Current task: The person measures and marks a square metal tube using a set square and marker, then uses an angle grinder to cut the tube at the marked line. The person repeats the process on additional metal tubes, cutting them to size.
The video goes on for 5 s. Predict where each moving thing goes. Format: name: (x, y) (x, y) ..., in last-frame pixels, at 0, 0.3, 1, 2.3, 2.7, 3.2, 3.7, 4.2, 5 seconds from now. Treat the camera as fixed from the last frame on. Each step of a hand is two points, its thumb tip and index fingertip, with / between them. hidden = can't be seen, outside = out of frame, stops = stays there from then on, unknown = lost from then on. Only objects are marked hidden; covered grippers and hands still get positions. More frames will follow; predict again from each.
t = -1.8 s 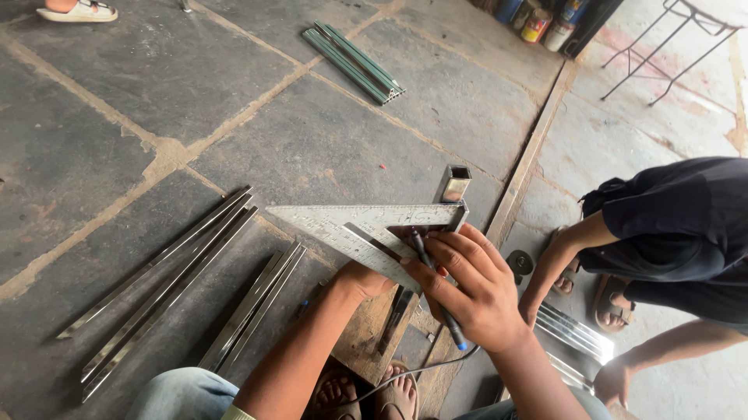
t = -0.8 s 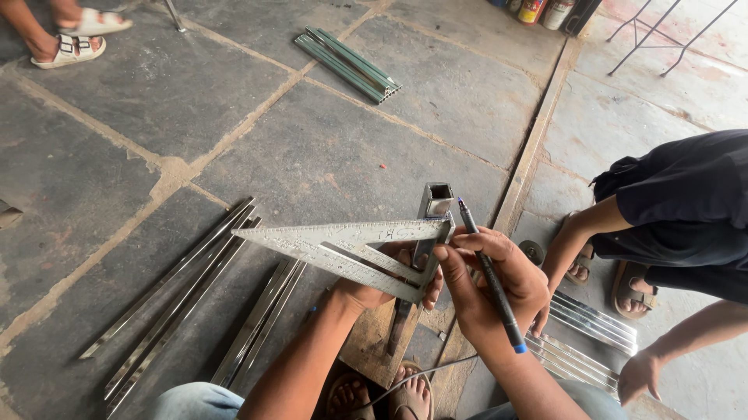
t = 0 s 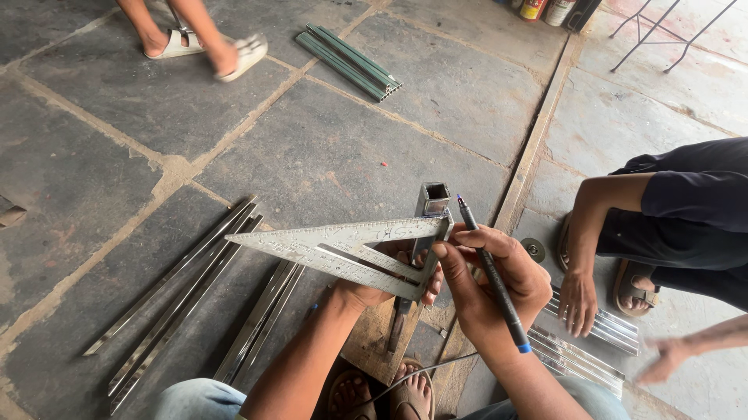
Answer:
silver triangular set square: (362, 247) (369, 247) (384, 251) (397, 250) (394, 248) (371, 238) (380, 240) (422, 227) (515, 178)
black marker with blue end: (492, 274) (501, 269) (619, 252) (574, 270) (598, 267) (487, 282) (490, 274) (536, 256) (493, 298)
shiny square metal tube: (415, 266) (420, 264) (426, 272) (430, 275) (431, 272) (418, 260) (422, 260) (431, 256) (421, 246)
left hand: (403, 254)/(431, 261) (406, 253)/(428, 263) (415, 260)/(439, 269) (432, 264)/(451, 261) (422, 258)/(448, 269) (399, 243)/(438, 258) (410, 241)/(444, 252) (445, 241)/(456, 244) (428, 218)/(439, 186)
right hand: (440, 249)/(460, 237) (449, 247)/(466, 232) (530, 237)/(534, 221) (501, 225)/(508, 218) (537, 235)/(539, 213) (432, 251)/(447, 224) (439, 241)/(451, 219) (479, 233)/(478, 221) (472, 255)/(484, 254)

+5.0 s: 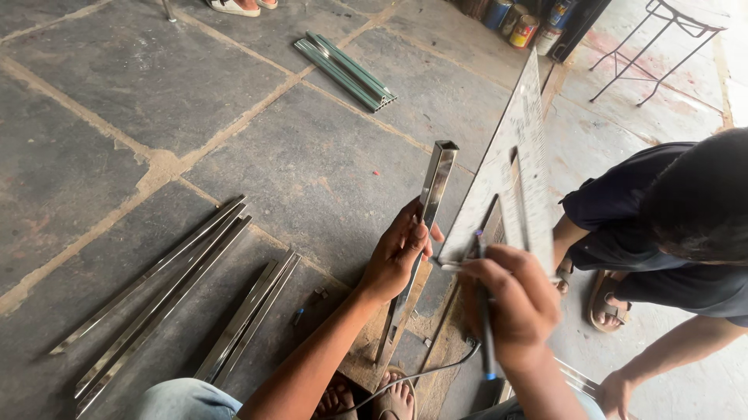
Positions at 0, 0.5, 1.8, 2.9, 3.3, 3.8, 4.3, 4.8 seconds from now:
silver triangular set square: (510, 192) (551, 218) (558, 215) (464, 217) (459, 197) (475, 218) (433, 227) (433, 230)
black marker with blue end: (484, 306) (649, 274) (456, 279) (475, 290) (465, 273) (550, 275) (490, 249) (496, 256)
shiny square metal tube: (414, 254) (390, 241) (421, 257) (400, 245) (406, 247) (396, 241) (405, 258) (403, 260)
left hand: (423, 227)/(434, 197) (401, 211)/(405, 200) (427, 266)/(430, 220) (375, 209)/(421, 229) (377, 219)/(415, 200) (377, 206)/(413, 201) (399, 224)/(427, 237) (406, 219)/(427, 224)
right hand: (465, 264)/(477, 263) (611, 214)/(620, 192) (451, 240)/(416, 222) (438, 264)/(438, 260) (435, 240)/(426, 233) (487, 238)/(493, 216) (454, 228)/(457, 207) (457, 230)/(460, 209)

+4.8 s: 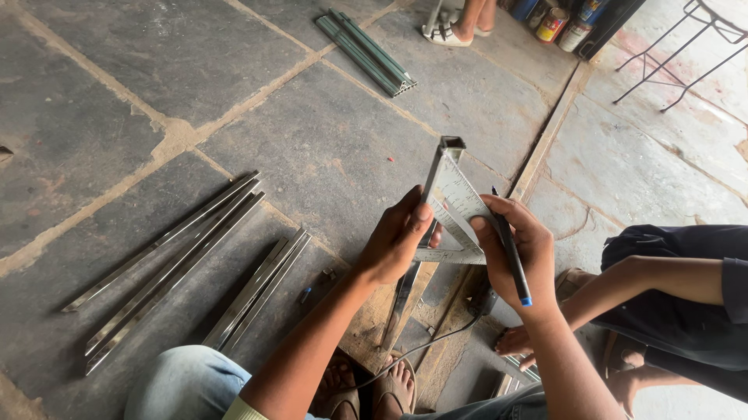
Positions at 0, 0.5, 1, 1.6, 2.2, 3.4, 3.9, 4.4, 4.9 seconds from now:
silver triangular set square: (450, 219) (456, 225) (461, 229) (457, 223) (452, 223) (499, 188) (500, 194) (506, 192) (529, 183)
black marker with blue end: (512, 251) (523, 258) (541, 260) (520, 233) (503, 222) (574, 236) (559, 217) (560, 217) (588, 217)
shiny square metal tube: (417, 247) (410, 249) (410, 252) (404, 250) (403, 248) (381, 221) (385, 229) (390, 233) (396, 213)
left hand: (425, 206)/(443, 214) (428, 206)/(436, 219) (430, 210)/(436, 227) (428, 205)/(434, 226) (423, 205)/(434, 224) (366, 190)/(396, 177) (382, 190)/(396, 201) (385, 197)/(406, 209) (399, 233)/(389, 218)
right hand: (474, 221)/(480, 201) (478, 225)/(491, 203) (517, 239)/(522, 218) (499, 217)/(507, 201) (480, 207)/(495, 188) (521, 215)/(524, 207) (529, 210)/(543, 207) (535, 207)/(545, 206) (559, 206)/(570, 207)

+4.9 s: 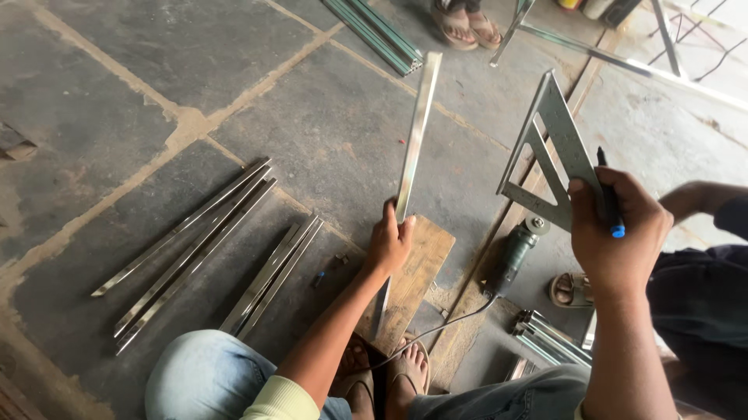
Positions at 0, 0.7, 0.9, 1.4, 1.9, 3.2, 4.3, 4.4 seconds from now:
silver triangular set square: (545, 161) (520, 177) (499, 187) (452, 216) (247, 242) (251, 249) stops
black marker with blue end: (609, 196) (580, 184) (558, 190) (506, 221) (532, 209) (469, 231) (482, 246) (473, 246)
shiny square metal tube: (406, 196) (372, 277) (371, 274) (320, 243) stops
black and blue marker cap: (318, 279) (318, 279) (318, 279) (318, 279) (318, 279) (405, 170) (399, 187) (397, 189)
left hand: (411, 217)/(401, 201) (386, 275)/(385, 269) (388, 277)/(382, 272) (446, 213)/(452, 212) (246, 241)/(224, 250) (410, 159)/(413, 164) (399, 179)/(411, 174) (398, 179)/(410, 174)
right hand: (578, 185)/(590, 186) (542, 193)/(554, 187) (523, 201)/(531, 194) (487, 217)/(492, 202) (519, 216)/(513, 191) (479, 238)/(475, 227) (492, 253)/(493, 243) (484, 251)/(484, 244)

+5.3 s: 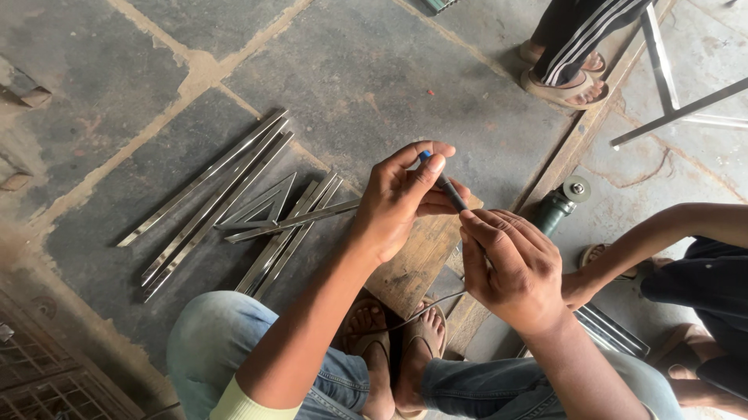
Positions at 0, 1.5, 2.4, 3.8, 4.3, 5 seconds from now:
black marker with blue end: (462, 208) (436, 239) (294, 262) (292, 292) stops
shiny square metal tube: (339, 209) (339, 209) (339, 209) (395, 256) (371, 269) (371, 269)
green angle grinder: (552, 212) (552, 212) (552, 212) (554, 295) (542, 280) (543, 283)
left hand: (437, 159)/(452, 154) (426, 212)/(435, 219) (286, 282)/(282, 270) (407, 261)/(405, 255) (452, 303)/(448, 280) (484, 372)/(487, 313)
right hand: (465, 225)/(470, 218) (413, 257)/(416, 253) (544, 242)/(548, 218) (549, 332)/(536, 322) (513, 318)/(512, 299) (522, 297)/(515, 293)

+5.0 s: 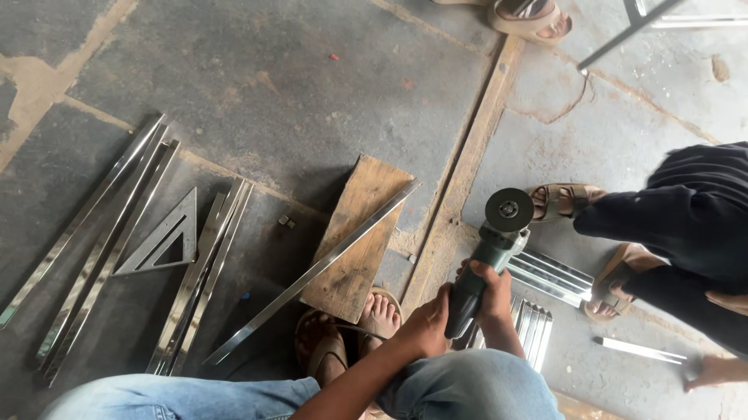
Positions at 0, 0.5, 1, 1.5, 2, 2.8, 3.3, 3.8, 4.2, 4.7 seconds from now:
shiny square metal tube: (313, 272) (313, 272) (314, 285) (339, 288) (344, 290) stops
green angle grinder: (485, 262) (483, 261) (477, 270) (463, 270) (447, 261) (441, 254) (438, 252) (438, 251) (439, 248) (441, 246)
left hand: (454, 338)/(446, 280) (409, 252)/(404, 224) (353, 254)/(342, 250) (368, 263)/(358, 252) (373, 268)/(366, 260) (370, 284)/(378, 244) stops
right hand: (475, 260)/(468, 255) (474, 261)/(473, 251) (466, 277)/(467, 269) (444, 278)/(457, 260) (431, 267)/(448, 255) (427, 265)/(445, 253) (423, 265)/(442, 250) (423, 263)/(441, 250) (425, 261)/(442, 249) (427, 258)/(442, 246)

